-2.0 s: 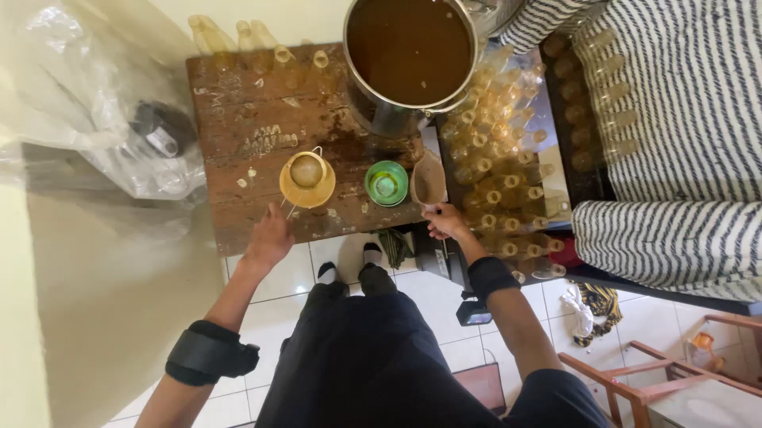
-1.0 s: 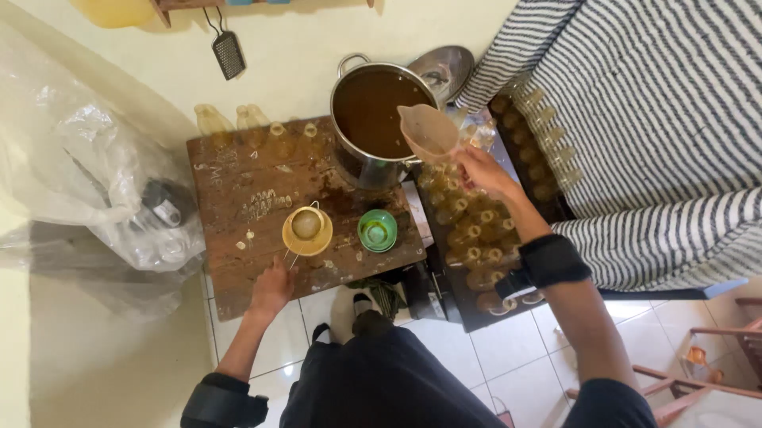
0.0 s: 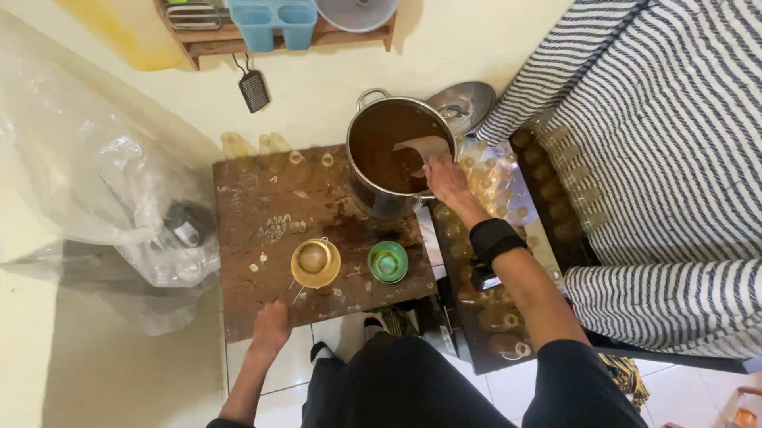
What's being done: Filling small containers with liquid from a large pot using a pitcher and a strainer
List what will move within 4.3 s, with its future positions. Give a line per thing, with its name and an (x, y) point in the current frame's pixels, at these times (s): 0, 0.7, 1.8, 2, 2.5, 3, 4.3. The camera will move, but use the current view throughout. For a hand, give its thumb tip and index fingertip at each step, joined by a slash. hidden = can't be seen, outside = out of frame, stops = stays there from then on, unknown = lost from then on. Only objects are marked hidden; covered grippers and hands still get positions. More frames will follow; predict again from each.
translucent plastic pitcher: (423, 155) (402, 166) (414, 142) (414, 141) (402, 146) (360, 194) (348, 246)
left hand: (295, 308)/(288, 304) (297, 305)/(289, 286) (301, 303)/(290, 294) (300, 303)/(290, 297) (297, 304)/(289, 304) (294, 302)/(285, 297) (289, 301)/(280, 292)
right hand: (426, 166)/(433, 164) (413, 171)/(420, 176) (440, 152)/(442, 167) (440, 151)/(442, 167) (435, 154)/(437, 170) (400, 194)/(407, 209) (380, 237)/(384, 249)

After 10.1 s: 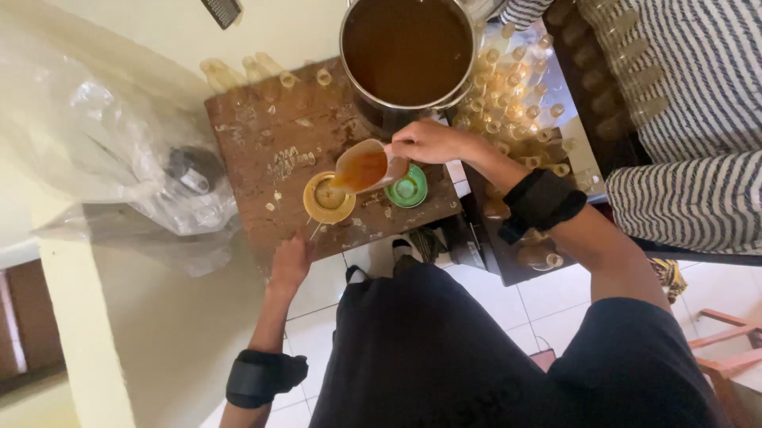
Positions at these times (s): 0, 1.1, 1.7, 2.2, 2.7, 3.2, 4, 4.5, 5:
left hand: (311, 242)/(304, 239) (312, 244)/(302, 232) (314, 241)/(302, 221) (315, 240)/(304, 238) (315, 244)/(307, 226) (315, 243)/(305, 229) (315, 243)/(304, 227) (314, 244)/(304, 232) (318, 243)/(305, 222)

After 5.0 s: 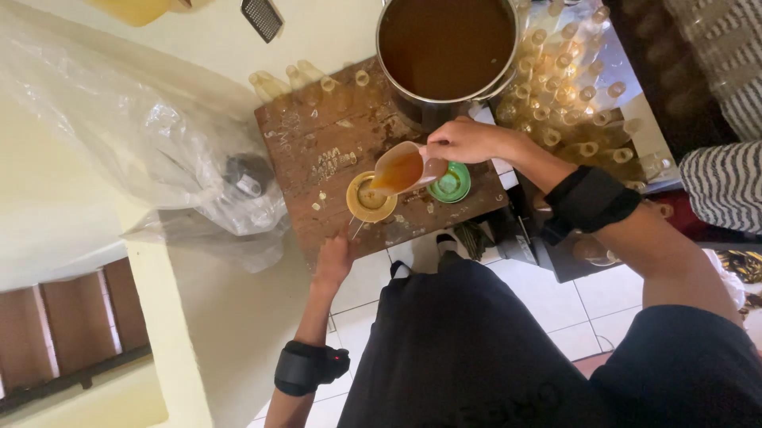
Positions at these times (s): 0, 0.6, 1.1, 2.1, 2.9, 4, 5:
translucent plastic pitcher: (405, 168) (404, 169) (405, 171) (404, 171) (400, 178) stops
small metal mesh strainer: (371, 194) (368, 194) (372, 196) (371, 201) (370, 203) (368, 202) (362, 206)
right hand: (425, 151)/(432, 157) (426, 156)/(430, 159) (428, 156)/(439, 159) (429, 154)/(434, 159) (421, 163)/(429, 166) (416, 163)/(428, 168) (413, 166)/(426, 169)

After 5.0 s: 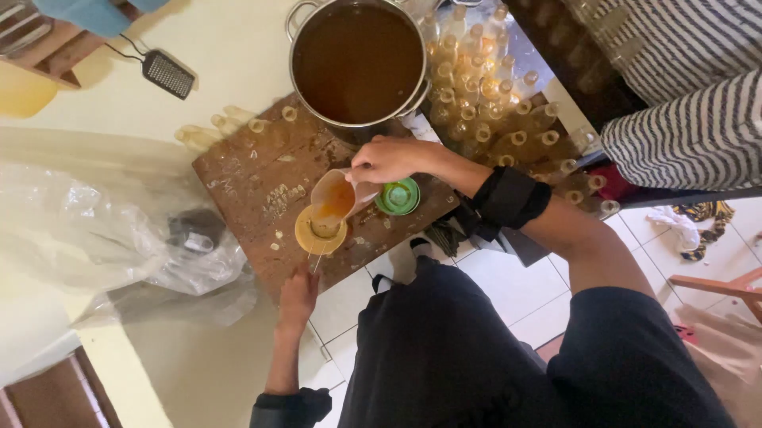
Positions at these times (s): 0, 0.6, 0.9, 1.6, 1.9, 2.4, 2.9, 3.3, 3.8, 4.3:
translucent plastic pitcher: (338, 195) (335, 196) (335, 195) (336, 196) (334, 195) (334, 194) (339, 199) (341, 198) (341, 192) (343, 179)
small metal mesh strainer: (324, 225) (328, 224) (328, 221) (328, 223) (329, 221) (325, 221) (327, 225) (331, 223) (332, 219) (333, 211)
right hand: (352, 178)/(367, 178) (347, 180)/(359, 179) (348, 179)/(367, 179) (347, 179)/(365, 179) (347, 177)/(362, 178) (348, 178)/(368, 177) (350, 182)/(368, 181) (352, 179)/(368, 179) (354, 175)/(365, 176) (353, 160)/(366, 164)

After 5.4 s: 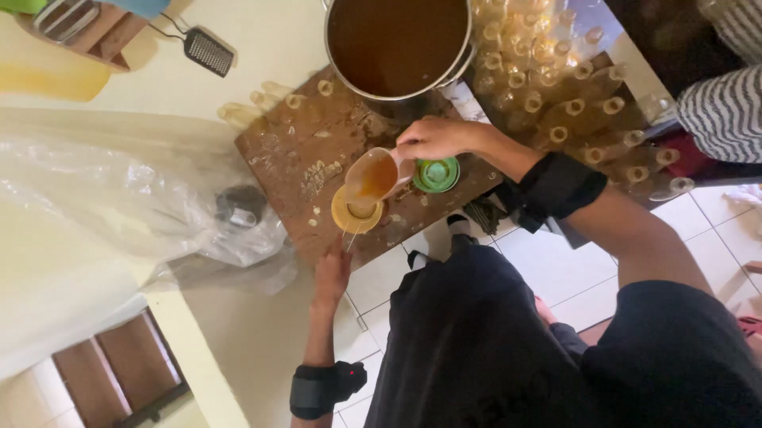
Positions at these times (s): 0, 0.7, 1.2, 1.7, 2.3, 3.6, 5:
translucent plastic pitcher: (374, 176) (375, 184) (377, 189) (377, 192) (375, 192) (383, 179) (395, 185)
small metal mesh strainer: (360, 204) (363, 214) (362, 215) (364, 217) (368, 216) (372, 202) (376, 207)
left hand: (350, 256)/(340, 236) (353, 263)/(345, 244) (352, 263)/(345, 239) (352, 268)/(344, 243) (355, 266)/(345, 241) (357, 254)/(352, 244) (367, 256)/(358, 246)
right hand: (396, 159)/(402, 162) (395, 166)/(407, 168) (400, 168)/(408, 171) (394, 171)/(412, 175) (396, 174)/(407, 176) (407, 156)/(418, 161) (417, 164)/(436, 160)

